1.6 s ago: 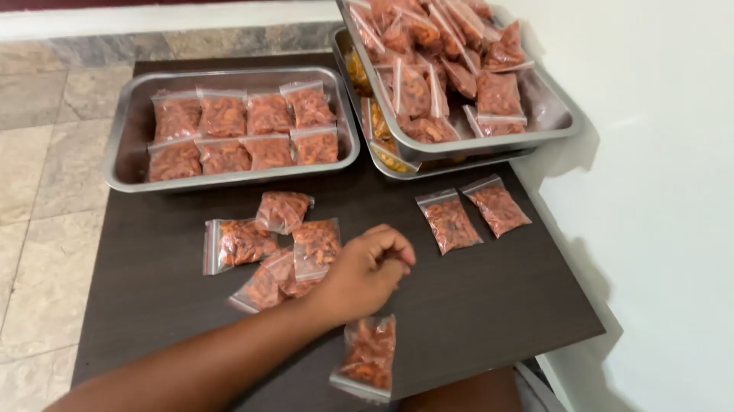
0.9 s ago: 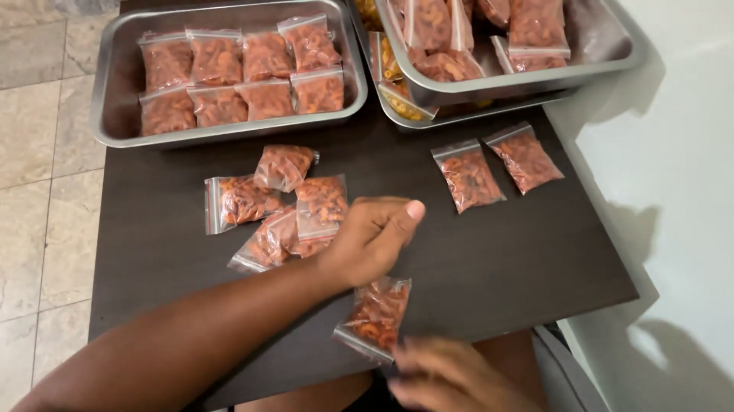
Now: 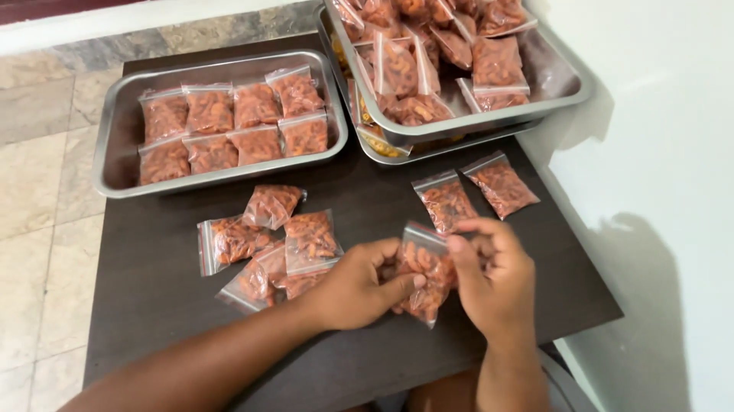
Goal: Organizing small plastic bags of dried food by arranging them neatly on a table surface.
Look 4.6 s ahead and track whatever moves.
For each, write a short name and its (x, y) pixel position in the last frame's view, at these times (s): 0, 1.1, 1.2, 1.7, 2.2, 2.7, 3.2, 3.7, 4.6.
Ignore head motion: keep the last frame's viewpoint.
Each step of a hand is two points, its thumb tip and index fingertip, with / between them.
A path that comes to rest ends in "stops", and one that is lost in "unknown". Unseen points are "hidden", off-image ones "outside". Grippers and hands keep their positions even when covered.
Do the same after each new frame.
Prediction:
small zip bag of red dried snacks: (425, 272) (432, 286) (428, 289) (433, 288) (435, 289) (420, 281) (498, 282) (564, 268) (567, 272)
small zip bag of red dried snacks: (311, 241) (311, 241) (311, 241) (311, 241) (311, 241) (311, 241) (311, 241) (309, 217) (472, 267)
left hand: (421, 280)/(425, 269) (429, 284)/(436, 270) (428, 276)/(439, 270) (427, 280)/(437, 266) (434, 313)/(438, 270) (430, 286)/(419, 260) (390, 295)/(371, 269) (324, 249)/(331, 247) (422, 275)/(410, 267)
right hand: (455, 241)/(457, 231) (450, 276)/(437, 271) (446, 279)/(432, 272) (441, 292)/(470, 273) (445, 289)/(465, 295) (440, 293)/(449, 275) (527, 284)/(534, 264) (575, 310)/(560, 294) (464, 282)/(488, 265)

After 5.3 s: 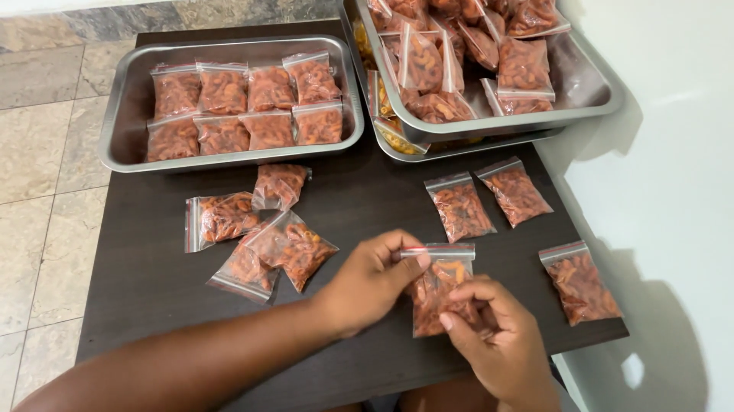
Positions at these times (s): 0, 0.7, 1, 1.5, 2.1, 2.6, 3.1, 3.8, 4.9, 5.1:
small zip bag of red dried snacks: (442, 288) (419, 275) (442, 267) (502, 316) (498, 314) (492, 289) (500, 270) (512, 279) stops
small zip bag of red dried snacks: (299, 248) (299, 248) (299, 248) (299, 248) (316, 253) (343, 243) (395, 254) (472, 266) (413, 274) (420, 277)
left hand: (429, 259)/(427, 262) (433, 258)/(429, 270) (427, 272)/(425, 266) (409, 335)/(381, 318) (327, 253)/(322, 241) (352, 284)/(335, 254) (402, 244)/(413, 237) (409, 239)/(398, 223) (429, 279)/(425, 289) (434, 284)/(420, 290)
right hand: (448, 314)/(452, 302) (482, 294)/(467, 272) (467, 313)/(460, 275) (500, 295)/(539, 242) (495, 319)/(494, 308) (518, 327)/(495, 320) (487, 306)/(482, 287) (482, 284)/(495, 274) (419, 331)/(442, 312) (455, 311)/(463, 287)

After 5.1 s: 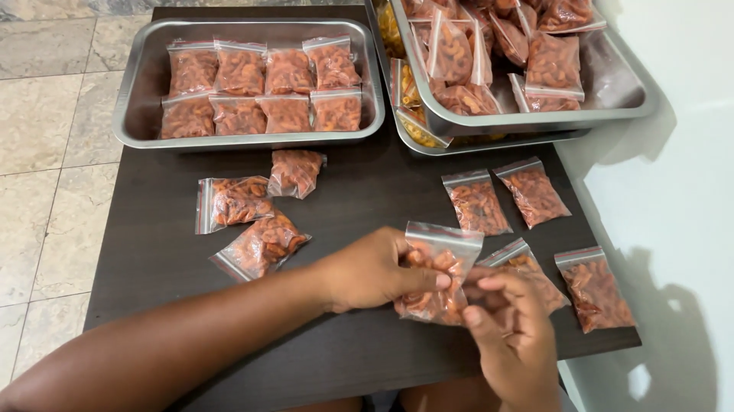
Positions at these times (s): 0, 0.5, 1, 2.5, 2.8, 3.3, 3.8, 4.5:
small zip bag of red dried snacks: (437, 274) (440, 269) (437, 260) (425, 211) stops
small zip bag of red dried snacks: (296, 173) (296, 173) (296, 173) (296, 173) (307, 158) (423, 271) (421, 324) (432, 319)
left hand: (450, 282)/(436, 287) (448, 264)/(435, 218) (444, 293)/(427, 208) (435, 257)/(430, 221) (295, 178)/(312, 155) (400, 282)/(394, 275) (418, 312)/(407, 318) (426, 305)/(415, 317)
right hand: (470, 311)/(480, 286) (464, 297)/(461, 288) (443, 301)/(451, 270) (408, 316)/(421, 325) (405, 319)/(421, 335) (433, 315)/(437, 284) (436, 324)/(438, 321) (454, 335)/(471, 348)

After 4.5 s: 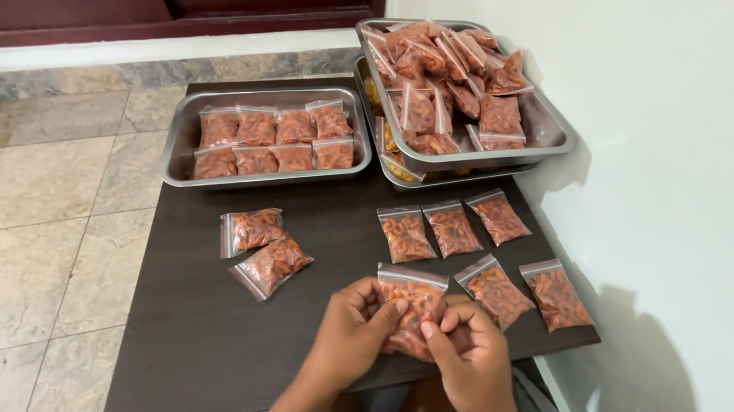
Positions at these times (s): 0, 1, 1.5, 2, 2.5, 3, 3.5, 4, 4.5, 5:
small zip bag of red dried snacks: (409, 310) (426, 292) (427, 295) (425, 297) (416, 298) (431, 297) stops
small zip bag of red dried snacks: (271, 267) (287, 271) (279, 296) (278, 300) (275, 299) (331, 318) (345, 305) (370, 305) (380, 290) (349, 293)
left hand: (405, 302)/(396, 311) (291, 306)/(271, 289) (302, 332)/(269, 297) (298, 346)/(260, 302) (276, 341)/(275, 303) (316, 319)/(320, 320) (325, 314)/(328, 314) (363, 328)/(364, 328) (386, 354)/(381, 312) (345, 302)/(322, 268)
right hand: (429, 326)/(443, 334) (426, 307)/(421, 298) (455, 333)/(432, 329) (449, 307)/(432, 309) (433, 295)/(430, 305) (351, 361)/(350, 295) (361, 356)/(379, 328) (373, 343)/(366, 323) (383, 323)/(378, 300) (360, 312)/(373, 297)

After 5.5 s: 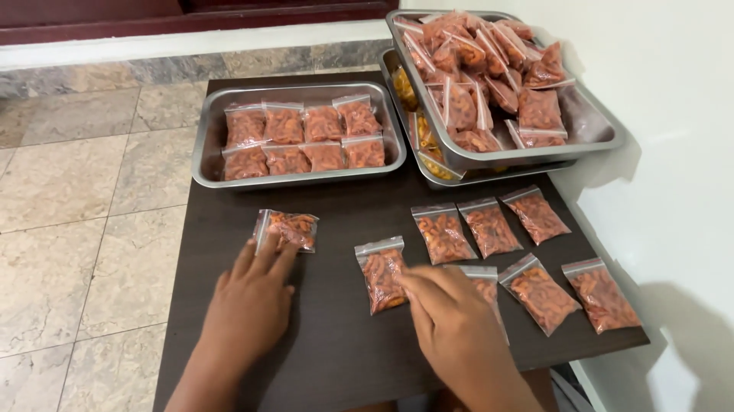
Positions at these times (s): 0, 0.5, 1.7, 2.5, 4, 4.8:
small zip bag of red dried snacks: (287, 231) (284, 243) (461, 358) (464, 366) (463, 405) (479, 403)
left hand: (287, 291)/(294, 242) (290, 286)/(296, 249) (455, 351)/(456, 341) (469, 364)/(461, 360) (464, 372)/(466, 377) (453, 361)/(443, 335)
right hand: (411, 292)/(400, 276) (380, 283)/(381, 285) (469, 382)/(479, 335) (483, 382)/(497, 368) (477, 374)/(464, 385) (467, 376)/(458, 372)

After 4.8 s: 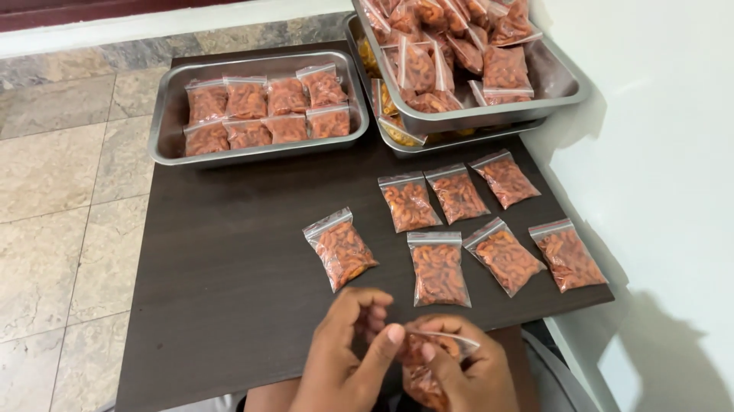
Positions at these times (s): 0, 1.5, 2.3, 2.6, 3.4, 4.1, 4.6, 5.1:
small zip bag of red dried snacks: (438, 269) (438, 269) (438, 269) (438, 269) (438, 269) (438, 269) (401, 279) (374, 341)
small zip bag of red dried snacks: (341, 250) (338, 248) (383, 317) (408, 356) (428, 359) (289, 328) (234, 310) (226, 315)
small zip bag of red dried snacks: (432, 366) (206, 250) stops
left hand: (396, 325)/(392, 302) (344, 287)/(335, 249) (371, 326)/(385, 273) (414, 371)/(421, 321) (398, 334)/(405, 326) (256, 309)/(259, 317) (236, 293)/(221, 279) (346, 329)/(349, 330)
right hand: (425, 343)/(419, 340) (429, 336)/(421, 358) (443, 346)/(429, 332) (435, 336)/(428, 339) (417, 344)/(408, 340) (455, 297)/(452, 287) (401, 315)/(402, 297) (393, 348)/(395, 339)

